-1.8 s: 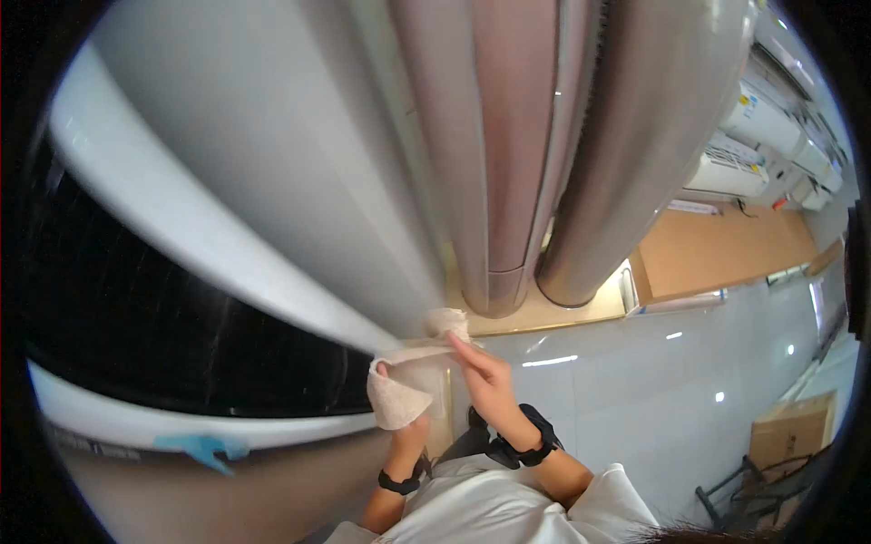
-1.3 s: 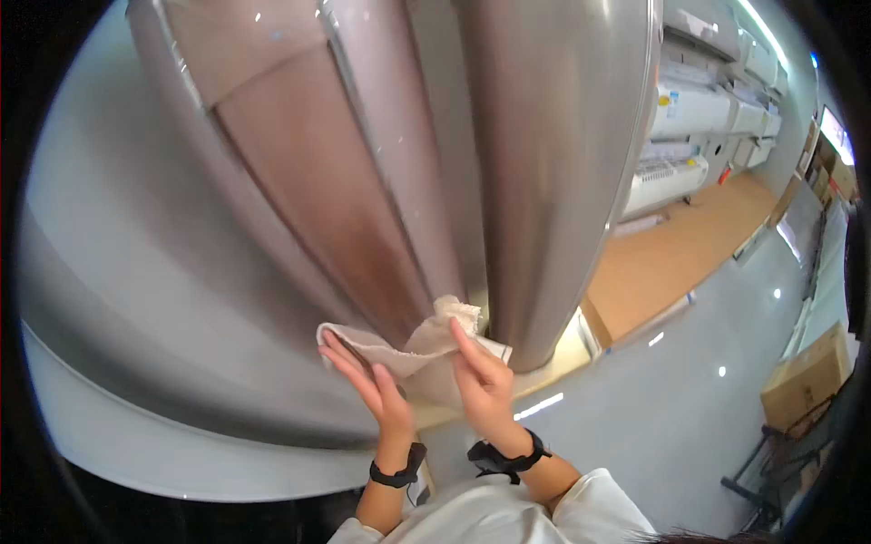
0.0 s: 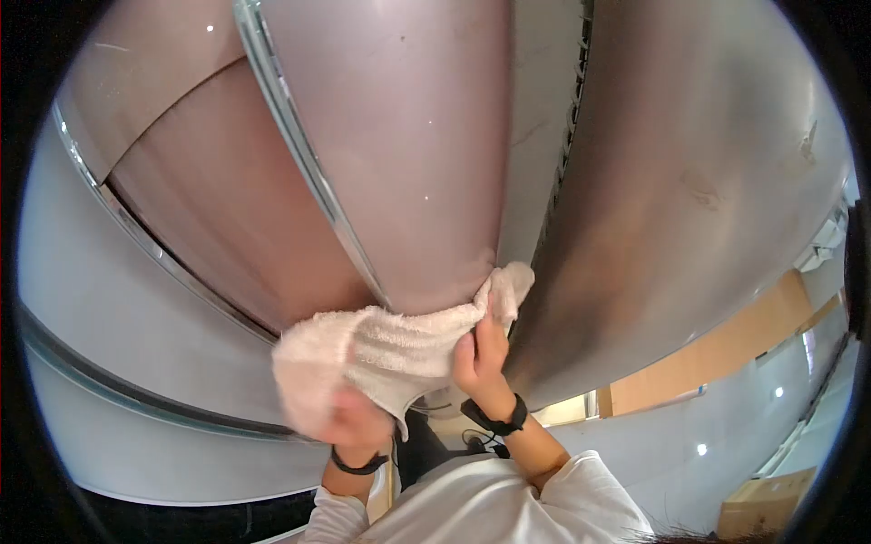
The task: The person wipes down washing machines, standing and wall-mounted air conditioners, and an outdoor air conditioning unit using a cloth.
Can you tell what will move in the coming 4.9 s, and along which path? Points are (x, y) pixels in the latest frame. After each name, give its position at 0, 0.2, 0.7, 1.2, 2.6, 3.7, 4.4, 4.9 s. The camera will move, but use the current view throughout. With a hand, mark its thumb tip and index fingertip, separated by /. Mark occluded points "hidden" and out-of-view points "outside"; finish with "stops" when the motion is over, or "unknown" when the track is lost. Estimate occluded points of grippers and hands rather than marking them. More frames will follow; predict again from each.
beige cloth: (395, 351) (454, 345) (443, 340) (446, 371) (440, 392) (445, 392) (249, 424) (268, 425)
left hand: (330, 394)/(307, 361) (434, 398)/(433, 372) (447, 418)/(466, 415) (361, 409)/(363, 400) (295, 419)/(311, 393) (381, 403)/(362, 384) (203, 394)/(162, 366) (218, 373)/(197, 343)
right hand: (460, 335)/(477, 293) (455, 339)/(471, 306) (431, 363)/(457, 316) (463, 355)/(473, 323) (481, 352)/(474, 334) (454, 371)/(481, 332) (308, 446)/(317, 400) (296, 427)/(268, 389)

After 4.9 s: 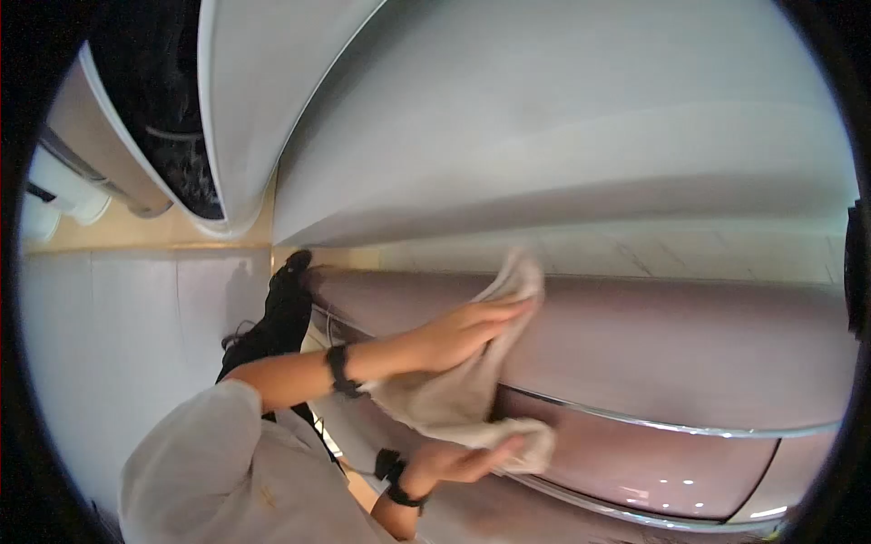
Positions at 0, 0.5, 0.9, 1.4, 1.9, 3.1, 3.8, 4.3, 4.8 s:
beige cloth: (463, 394) (443, 363) (422, 330) (330, 364) (284, 467) outside outside outside hidden
left hand: (501, 325)/(529, 297) (473, 305)/(490, 277) (454, 292)/(470, 281) (291, 335)/(290, 336) (280, 420)/(288, 414) outside outside outside unknown
right hand: (480, 439)/(520, 436) (462, 405)/(496, 394) (424, 355)/(436, 331) (375, 385)/(388, 363) (297, 506)/(310, 501) outside outside unknown

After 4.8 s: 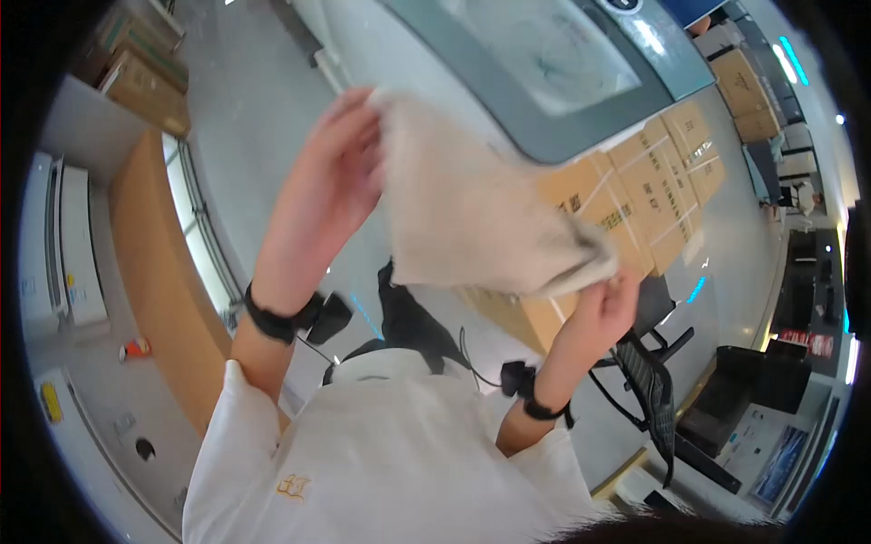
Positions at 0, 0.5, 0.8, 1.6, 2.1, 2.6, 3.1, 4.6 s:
beige cloth: (470, 218) (524, 38) (516, 17) (483, 30) (482, 3) (488, 13) (490, 14) (507, 51)
left hand: (364, 105)/(383, 83) (460, 70)/(486, 47) (447, 20)/(474, 6) (419, 13)/outside outside (395, 6)/outside (433, 20)/outside (471, 40)/(489, 30)
right hand: (591, 264)/(602, 248) (538, 127)/(546, 107) (576, 72)/(582, 57) (586, 71)/(597, 68) (509, 9)/outside (495, 65)/(521, 42) (522, 61)/(560, 48) (557, 97)/(575, 91)

